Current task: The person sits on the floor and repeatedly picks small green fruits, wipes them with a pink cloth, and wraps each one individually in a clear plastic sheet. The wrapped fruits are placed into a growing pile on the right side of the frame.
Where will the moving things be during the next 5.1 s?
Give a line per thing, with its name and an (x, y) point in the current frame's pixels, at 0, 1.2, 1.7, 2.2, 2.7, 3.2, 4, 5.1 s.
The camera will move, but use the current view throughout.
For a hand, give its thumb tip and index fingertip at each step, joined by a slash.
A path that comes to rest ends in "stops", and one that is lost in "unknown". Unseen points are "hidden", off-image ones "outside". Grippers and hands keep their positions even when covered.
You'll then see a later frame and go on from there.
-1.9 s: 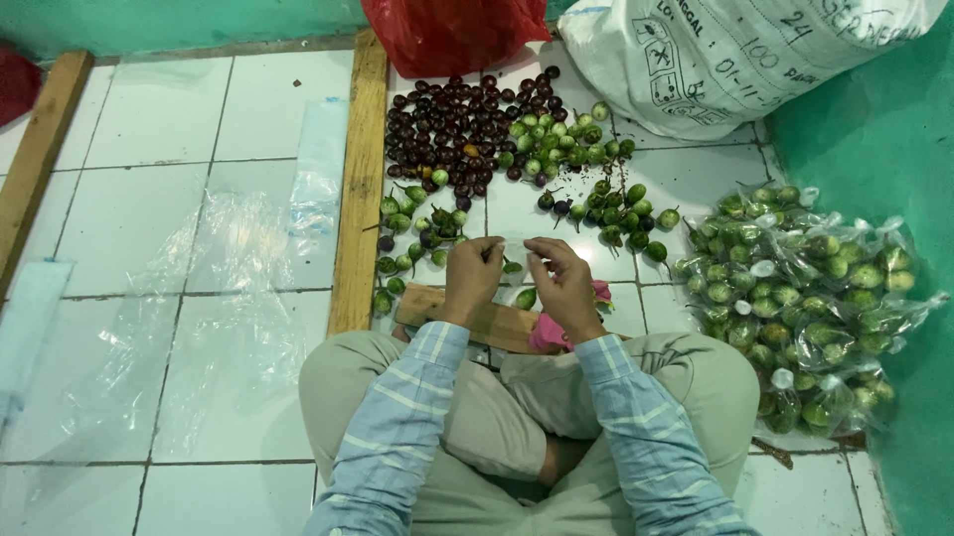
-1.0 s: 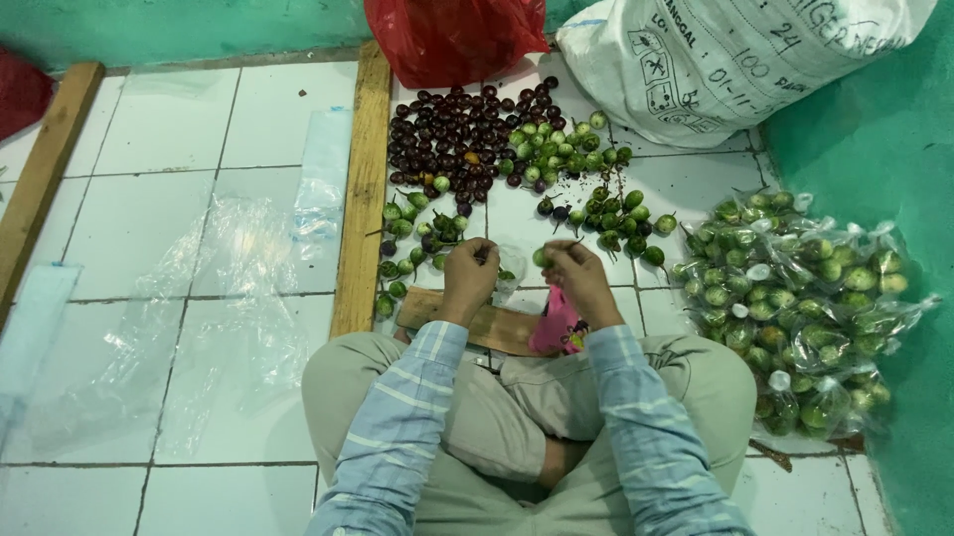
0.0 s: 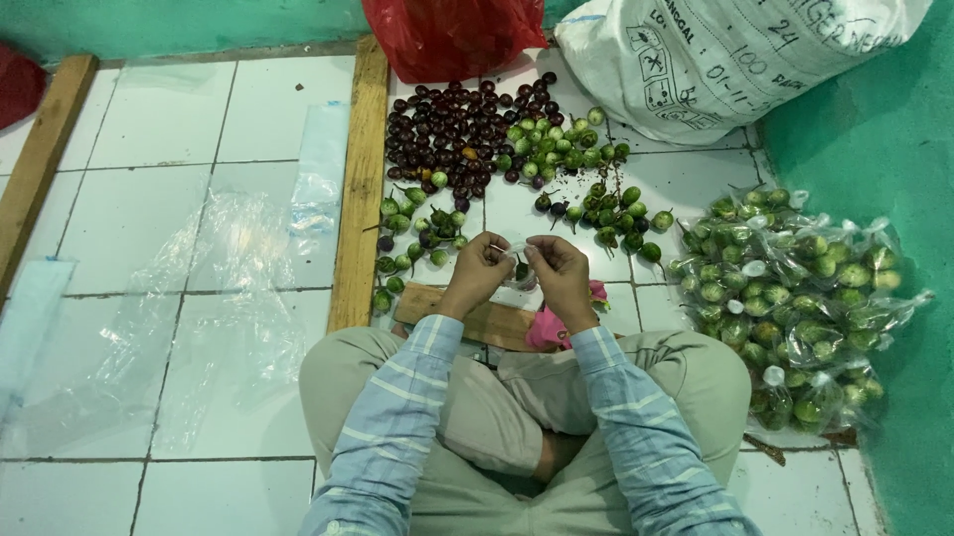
small clear plastic bag: (519, 268) (522, 275) (523, 274) (522, 282) (540, 273) (552, 279) (548, 277) (540, 287)
small green fruit: (522, 272) (523, 284) (526, 287) (521, 291) (543, 288) (541, 312) (540, 293) (529, 320)
left hand: (509, 262)/(508, 251) (504, 256)/(504, 257) (507, 253)/(511, 252) (504, 255)/(517, 250) (526, 270)/(543, 263) (541, 270)/(552, 278) (546, 264)/(563, 259) (540, 264)/(550, 273)
right hand: (527, 251)/(527, 241) (534, 273)/(531, 252) (540, 267)/(537, 260) (520, 288)/(520, 276) (544, 247)/(545, 246) (573, 228)/(575, 233) (572, 235)/(567, 230) (611, 217)/(603, 216)

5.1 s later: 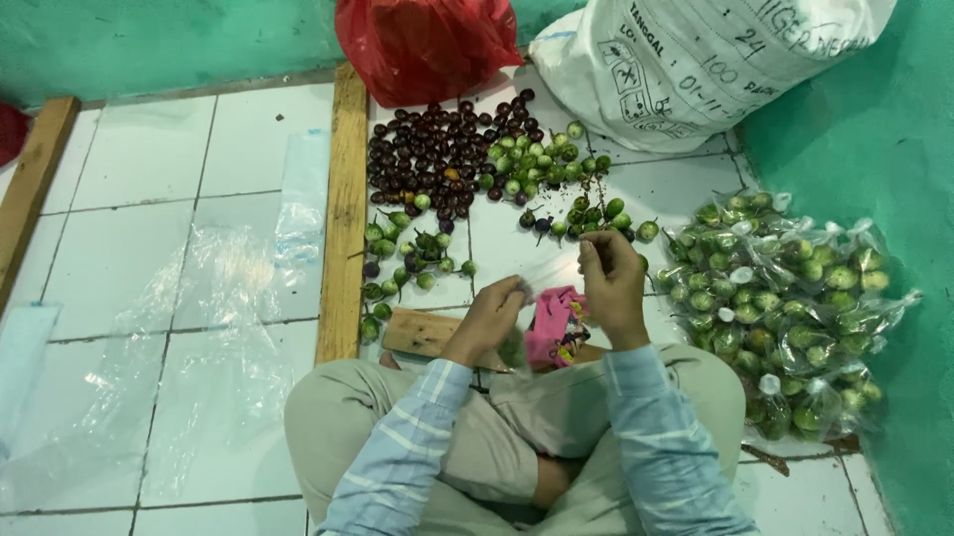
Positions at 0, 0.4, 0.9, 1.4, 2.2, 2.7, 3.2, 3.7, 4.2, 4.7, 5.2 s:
small clear plastic bag: (522, 316) (514, 322) (531, 329) (520, 307) (519, 373) (501, 318) (500, 314) (500, 309) (507, 304) (501, 320) (493, 319)
small green fruit: (513, 350) hidden hidden hidden (535, 390) hidden hidden hidden hidden hidden hidden
left hand: (522, 291)/(533, 299) (506, 314)/(513, 314) (526, 294)/(526, 332) (521, 303)/(528, 288) (504, 335)/(509, 328) (504, 312)/(508, 308) (498, 309)/(504, 299) (497, 299)/(500, 297) (503, 298)/(497, 298) (500, 295)/(495, 304) (487, 285)/(492, 290)
right hand: (587, 243)/(580, 242) (527, 326)/(522, 324) (540, 317)/(552, 324) (526, 296)/(521, 313) (511, 338)/(505, 342) (518, 314)/(509, 312) (502, 317)/(499, 300) (503, 306)/(495, 297) (505, 306)/(501, 301) (505, 305)/(500, 305) (499, 314)/(491, 300)

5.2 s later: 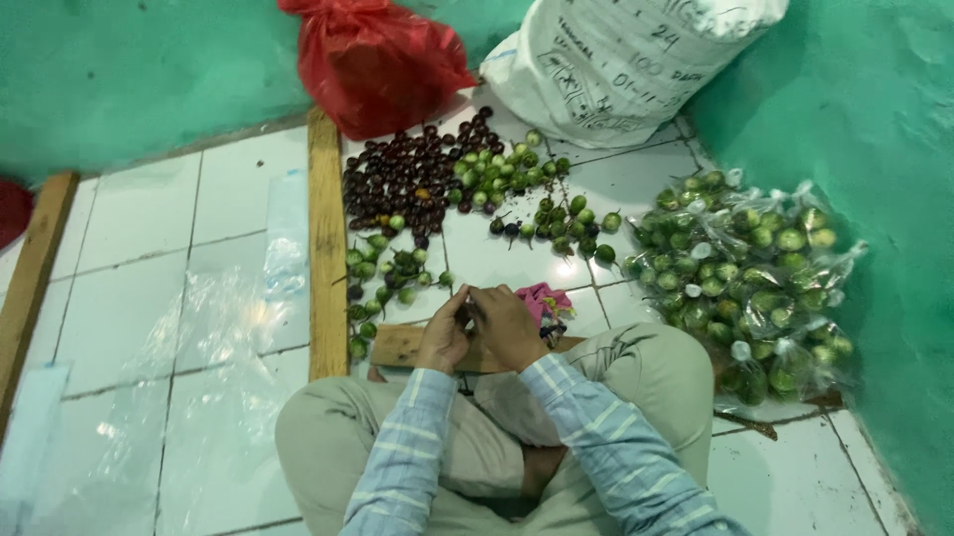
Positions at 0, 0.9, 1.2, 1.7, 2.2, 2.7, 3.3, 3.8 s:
small clear plastic bag: (470, 314) (734, 261) (722, 269) (718, 272) (678, 258) (675, 267) stops
pink patterned cloth: (543, 308) (543, 308) (543, 308) (543, 308) (543, 308) (536, 298) (500, 293) (505, 314)
left hand: (466, 286)/(473, 290) (730, 278)/(705, 261) (720, 284)/(695, 267) (708, 292)/(692, 275) (635, 290)/(623, 279) (540, 316)/(532, 318) (504, 296)/(489, 316) (511, 316)/(509, 309)
right hand: (476, 309)/(467, 297) (784, 247)/(795, 235) (780, 243)/(803, 226) (749, 264)/(787, 236) (675, 269)/(694, 248) (535, 312)/(543, 301) (515, 273)/(498, 282) (507, 292)/(511, 298)

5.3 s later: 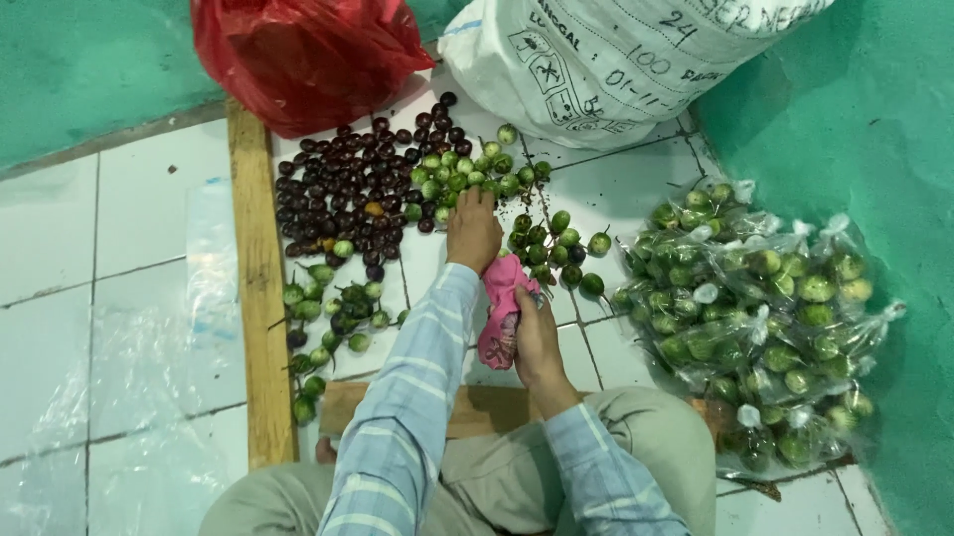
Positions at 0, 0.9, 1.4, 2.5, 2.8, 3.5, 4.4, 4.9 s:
pink patterned cloth: (505, 308) (464, 259) (469, 347) (451, 335) (489, 345) (464, 333) (458, 355) (464, 336)
pale green stemmed fruit: (474, 197) (454, 275) (437, 343) (451, 340) (454, 339) hidden hidden (422, 344)
left hand: (493, 220)/(489, 200) (469, 291)/(452, 234) (453, 364)/(419, 309) (457, 358)/(446, 343) (465, 353)/(455, 322) (449, 336)/(463, 318) (445, 322)/(455, 337) (391, 319)/(430, 339)
right hand: (506, 279)/(514, 275) (455, 297)/(458, 242) (466, 307)/(459, 322) (418, 357)/(431, 332) (467, 307)/(472, 330) (473, 344)/(459, 305) (435, 352)/(443, 340) (493, 315)/(464, 330)

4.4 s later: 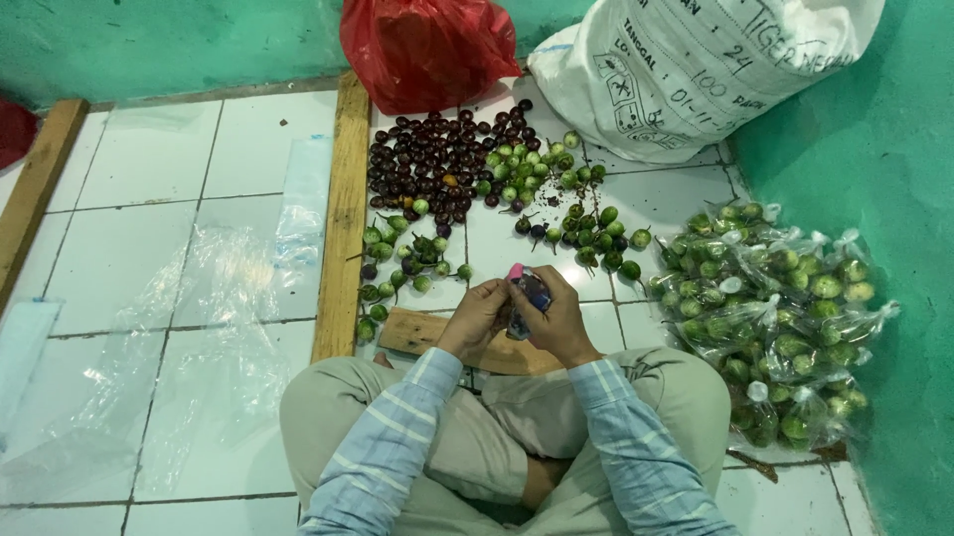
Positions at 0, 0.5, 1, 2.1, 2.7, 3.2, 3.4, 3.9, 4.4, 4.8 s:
pink patterned cloth: (526, 295) (527, 288) (512, 300) (513, 290) (530, 288) (545, 290) (537, 289) (531, 299) (528, 308) (546, 306)
pale green stemmed fruit: hidden (488, 293) hidden hidden (514, 287) (524, 299) (518, 292) hidden hidden hidden
left hand: (508, 279)/(513, 296) (466, 266)/(496, 288) (496, 267)/(523, 296) (498, 291)/(504, 298) (509, 288)/(506, 274) (526, 304)/(524, 279) (514, 294)/(516, 280) (518, 295)/(520, 302) (517, 310)/(519, 295) (530, 313)/(531, 303)
right hand: (511, 285)/(516, 281) (557, 272)/(528, 283) (501, 292)/(510, 294) (500, 299)/(512, 258) (539, 261)/(525, 272) (543, 269)/(545, 285) (538, 268)/(538, 257) (527, 280)/(530, 292) (505, 307)/(521, 290) (545, 284)/(549, 298)

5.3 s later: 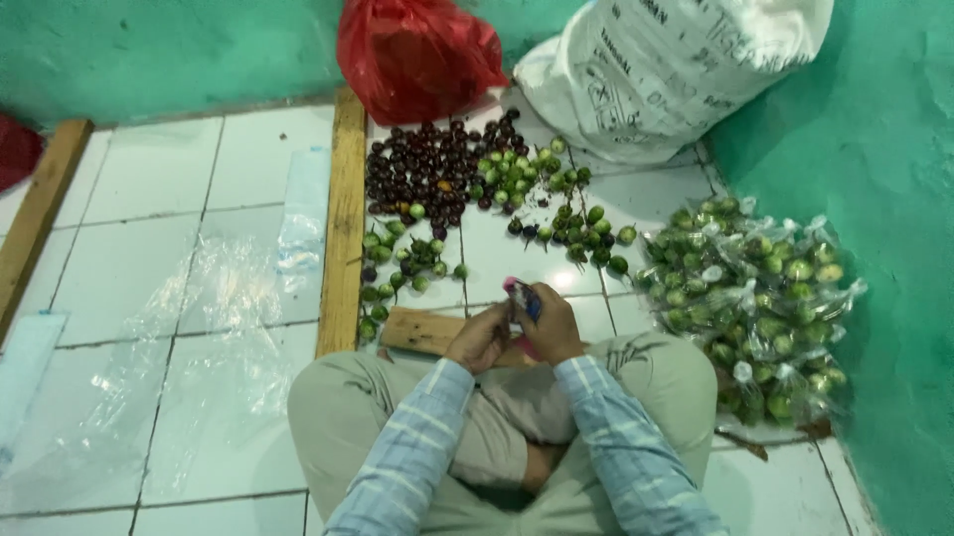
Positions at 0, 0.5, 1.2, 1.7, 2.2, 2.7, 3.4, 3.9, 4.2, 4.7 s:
pink patterned cloth: (522, 305) (566, 286) (563, 285) (559, 281) (593, 257) (589, 260) (582, 270) (574, 272) (548, 278) (554, 283)
pale green stemmed fruit: hidden (508, 304) (531, 302) (531, 302) (531, 302) (531, 302) (531, 302) (531, 302) hidden hidden
small round green fruit: (459, 271) (459, 271) (459, 271) (460, 263) hidden hidden hidden hidden (523, 279) (535, 283)
left hand: (518, 312)/(516, 312) (518, 309)/(506, 301) (501, 292)/(486, 286) (465, 279)/(466, 272) (546, 292)/(557, 276) (573, 307)/(566, 303) (533, 318)/(531, 306) (534, 288)/(524, 296) (542, 303)/(542, 275) (545, 294)/(547, 265)
right hand: (511, 303)/(521, 292) (577, 264)/(568, 280) (573, 259)/(564, 278) (572, 252)/(562, 275) (622, 229)/(598, 252) (616, 232)/(595, 255) (604, 245)/(585, 269) (594, 244)/(576, 269) (558, 256)/(552, 277) (553, 257)/(556, 283)

